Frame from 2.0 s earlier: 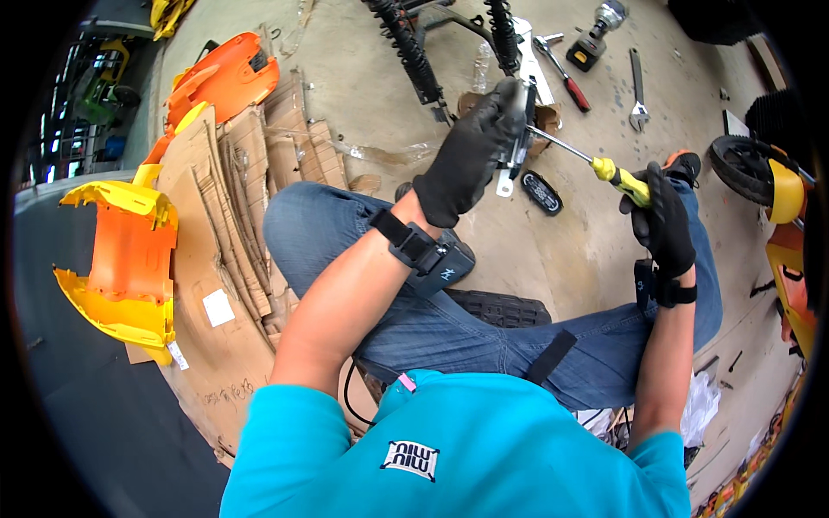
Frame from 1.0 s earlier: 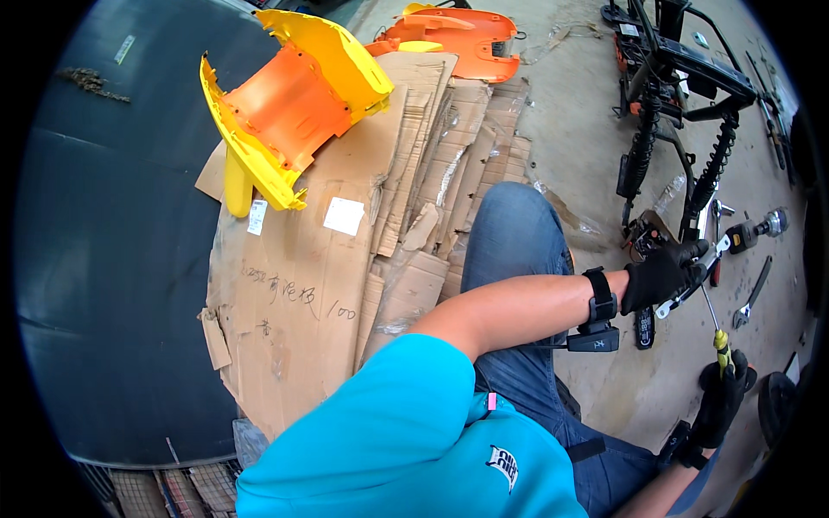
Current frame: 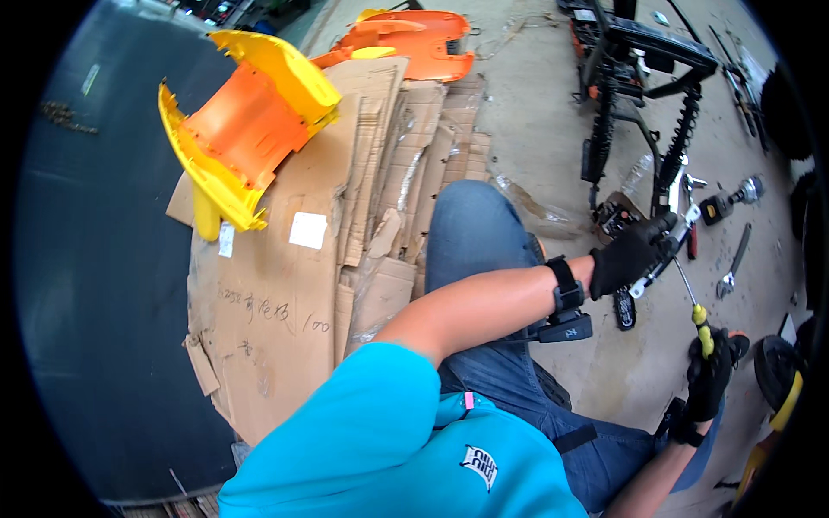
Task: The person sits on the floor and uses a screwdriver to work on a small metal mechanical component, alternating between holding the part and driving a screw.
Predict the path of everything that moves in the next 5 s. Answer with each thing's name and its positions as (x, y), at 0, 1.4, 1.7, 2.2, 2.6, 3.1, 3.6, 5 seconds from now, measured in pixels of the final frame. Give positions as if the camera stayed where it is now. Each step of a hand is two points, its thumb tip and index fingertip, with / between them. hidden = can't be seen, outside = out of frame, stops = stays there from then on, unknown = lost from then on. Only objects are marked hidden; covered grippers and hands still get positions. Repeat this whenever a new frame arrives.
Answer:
yellow and black screwdriver: (698, 313) (697, 314) (690, 313) (692, 313) (696, 312) (697, 312) (696, 309) (714, 306)
silver and black metal latch bracket: (666, 253) (660, 258) (659, 254) (659, 254) (660, 254) (659, 256) (656, 249) (654, 282)
left hand: (674, 243)/(681, 224) (672, 246)/(675, 227) (671, 242)/(672, 225) (670, 242)/(670, 226) (672, 245)/(672, 227) (669, 243)/(675, 227) (663, 238)/(668, 225) (665, 275)/(668, 263)
right hand: (715, 337)/(705, 328) (722, 337)/(718, 322) (718, 333)/(702, 326) (722, 332)/(706, 324) (725, 333)/(719, 319) (720, 338)/(717, 322) (720, 339)/(718, 323) (698, 335)/(693, 311)

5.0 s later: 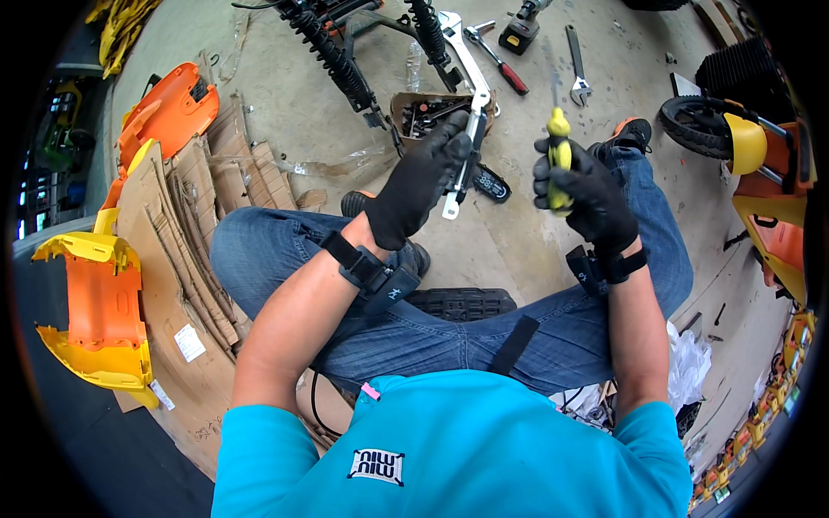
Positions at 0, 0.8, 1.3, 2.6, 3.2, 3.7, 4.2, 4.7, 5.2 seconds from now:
yellow and black screwdriver: (558, 124) (523, 180) (523, 183) (530, 163) (520, 166) (537, 149) (555, 119) (564, 127) (534, 150)
silver and black metal latch bracket: (468, 153) (485, 194) (485, 193) (458, 137) (458, 140) (455, 138) (424, 103) stops
left hand: (467, 139)/(474, 122) (489, 173)/(494, 159) (489, 174)/(495, 163) (462, 130)/(468, 119) (463, 133)/(466, 121) (457, 126)/(465, 119) (419, 93)/(432, 86) (415, 97)/(442, 96) (433, 112)/(451, 107)
right hand: (559, 167)/(538, 146) (496, 195)/(500, 181) (498, 198)/(504, 182) (515, 183)/(517, 182) (507, 191)/(509, 187) (522, 175)/(522, 160) (573, 157)/(573, 132) (618, 139)/(601, 129) (582, 165)/(572, 147)

